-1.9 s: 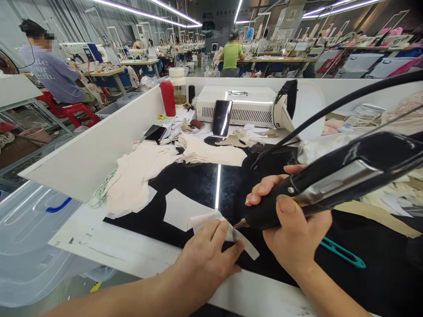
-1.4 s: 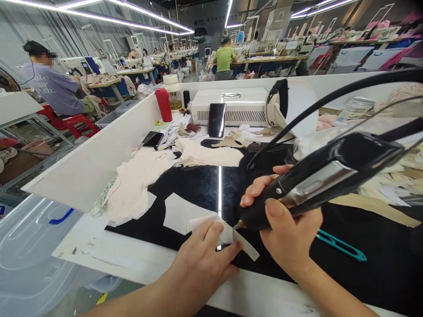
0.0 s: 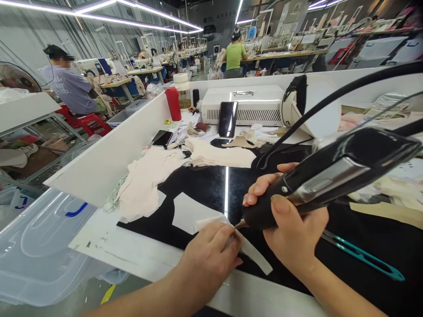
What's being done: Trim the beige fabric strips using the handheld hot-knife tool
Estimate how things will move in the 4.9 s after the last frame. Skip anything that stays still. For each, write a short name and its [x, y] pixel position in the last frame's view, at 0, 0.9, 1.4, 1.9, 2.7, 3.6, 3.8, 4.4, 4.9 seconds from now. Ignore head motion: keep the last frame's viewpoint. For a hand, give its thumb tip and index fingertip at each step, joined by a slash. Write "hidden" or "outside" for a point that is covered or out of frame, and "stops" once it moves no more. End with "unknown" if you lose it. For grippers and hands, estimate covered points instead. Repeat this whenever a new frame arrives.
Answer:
black handheld hot-knife tool: [329, 177] [363, 175] [386, 213] [375, 202] [367, 206] [329, 201] [321, 195] [318, 177] [317, 176]
beige fabric piece with seam: [208, 220] [209, 220] [215, 214] [215, 216] [212, 218] [211, 217] stops
left hand: [243, 253]/[241, 239] [225, 249]/[235, 247] [207, 223]/[222, 226] [217, 224]/[220, 230] [240, 243]/[246, 239] [243, 245]/[244, 239] [242, 246]/[244, 238] stops
right hand: [267, 190]/[278, 173] [290, 193]/[298, 170] [321, 228]/[319, 192] [302, 220]/[308, 190] [301, 221]/[311, 191] [301, 203]/[312, 178] [286, 198]/[300, 174] [275, 186]/[290, 168] [273, 185]/[287, 167]

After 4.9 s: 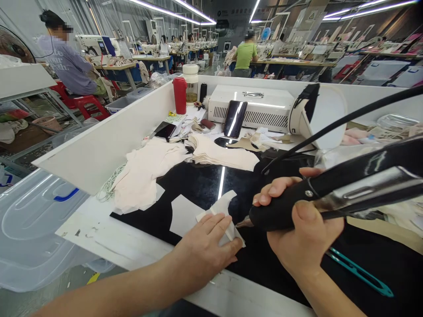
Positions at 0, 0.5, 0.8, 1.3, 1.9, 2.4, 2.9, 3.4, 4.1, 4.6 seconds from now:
black handheld hot-knife tool: [338, 188] [352, 200] [360, 228] [363, 225] [342, 221] [335, 210] [345, 220] [356, 214] [349, 209] [331, 201]
beige fabric piece with seam: [206, 213] [205, 229] [210, 236] [216, 235] [220, 237] [226, 238] [232, 260] stops
left hand: [237, 250]/[239, 241] [244, 272]/[243, 249] [243, 265]/[244, 264] [235, 256]/[236, 249] [235, 256]/[236, 249] [233, 257]/[237, 247] [230, 243]/[236, 245] [222, 229]/[228, 234] [219, 262]/[231, 241] [221, 262]/[231, 241]
right hand: [289, 192]/[300, 175] [293, 209]/[301, 187] [321, 240]/[319, 203] [315, 239]/[323, 205] [309, 222]/[322, 193] [296, 207]/[311, 185] [306, 222]/[313, 194] [299, 222]/[308, 195] [302, 219]/[310, 194] [286, 206]/[293, 188]

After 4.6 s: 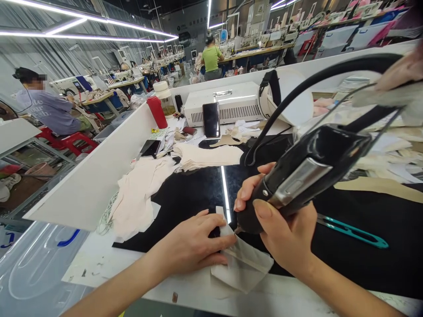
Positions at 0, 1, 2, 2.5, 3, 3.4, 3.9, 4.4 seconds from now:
black handheld hot-knife tool: [305, 176] [286, 157] [328, 157] stops
beige fabric piece with seam: [239, 258] [238, 256] [231, 259] [205, 187] [205, 162] stops
left hand: [230, 264]/[235, 239] [231, 261]/[235, 238] [240, 230]/[244, 231] [186, 173]/[183, 179] [190, 145]/[185, 146] [188, 148]/[185, 148] [191, 149]/[188, 148] [189, 147]/[192, 143]
right hand: [251, 195]/[261, 175] [246, 182]/[255, 166] [210, 216]/[214, 247] unknown

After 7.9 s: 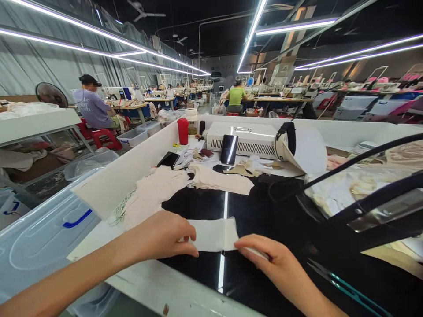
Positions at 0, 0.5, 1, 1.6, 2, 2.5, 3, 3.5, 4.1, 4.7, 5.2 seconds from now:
black handheld hot-knife tool: [380, 216] [380, 216] [377, 224] [285, 180] [280, 176] [284, 178] [284, 176] [285, 176] [284, 176] [280, 178] [298, 181]
beige fabric piece with seam: [215, 235] [210, 234] [213, 245] [214, 248] [213, 248] [212, 249] [211, 247] [211, 248] [210, 247] [211, 247] [202, 242]
left hand: [194, 249]/[191, 251] [233, 252]/[236, 258] [232, 262]/[239, 271] [243, 258]/[244, 268] [244, 257]/[247, 259] [243, 256]/[245, 266] [248, 255]/[246, 260] [245, 254]/[246, 259] [244, 253]/[246, 260] [244, 253]/[248, 256] [232, 243]/[236, 245]
right hand: [236, 246]/[233, 249] [269, 309]/[257, 302] [347, 227]/[382, 191] [269, 188]/[283, 172] [273, 190]/[280, 172] [268, 191]/[277, 178] [271, 191]/[277, 179] [271, 189]/[278, 177] [269, 188]/[277, 179] [266, 193]/[273, 182] [293, 193]/[300, 180]

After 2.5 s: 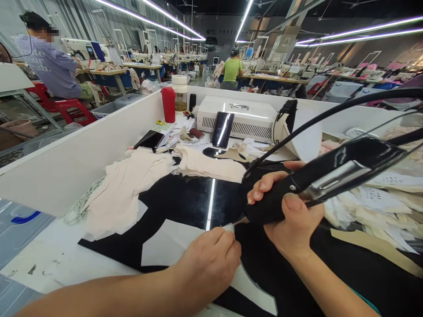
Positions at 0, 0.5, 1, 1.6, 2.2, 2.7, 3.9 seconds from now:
black handheld hot-knife tool: [325, 179] [327, 176] [328, 176] [326, 175] [324, 180] [375, 191] hidden
beige fabric piece with seam: [197, 241] [196, 241] [196, 241] [195, 241] [196, 241] [187, 235] [190, 230]
left hand: [230, 248]/[231, 257] [237, 250]/[233, 253] [233, 247]/[233, 251] [232, 247]/[233, 253] [232, 247]/[235, 249] [219, 234]/[223, 235] [243, 267]/[239, 274]
right hand: [278, 190]/[284, 168] [282, 190]/[285, 170] [283, 187]/[287, 168] [279, 185]/[286, 171] [276, 193]/[281, 175] [324, 198]/[322, 174] [389, 306]/[362, 239]

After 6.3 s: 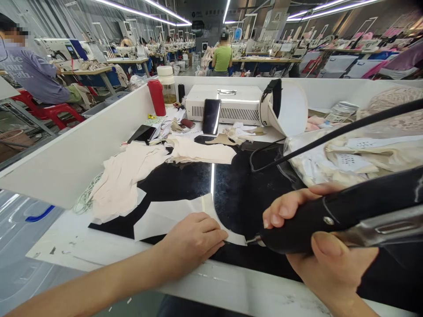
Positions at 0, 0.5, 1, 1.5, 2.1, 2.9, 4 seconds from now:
black handheld hot-knife tool: [354, 216] [340, 221] [332, 223] [314, 195] [329, 202] [330, 207] [334, 223]
left hand: [227, 238]/[227, 241] [225, 243]/[225, 247] [227, 247]/[227, 248] [228, 248]/[229, 248] [227, 248]/[228, 247] stops
right hand: [314, 229]/[313, 191] [315, 229]/[315, 193] [313, 226]/[316, 192] [275, 207]/[285, 181] [293, 210]/[301, 184] [299, 214]/[305, 189] [314, 231]/[315, 196]

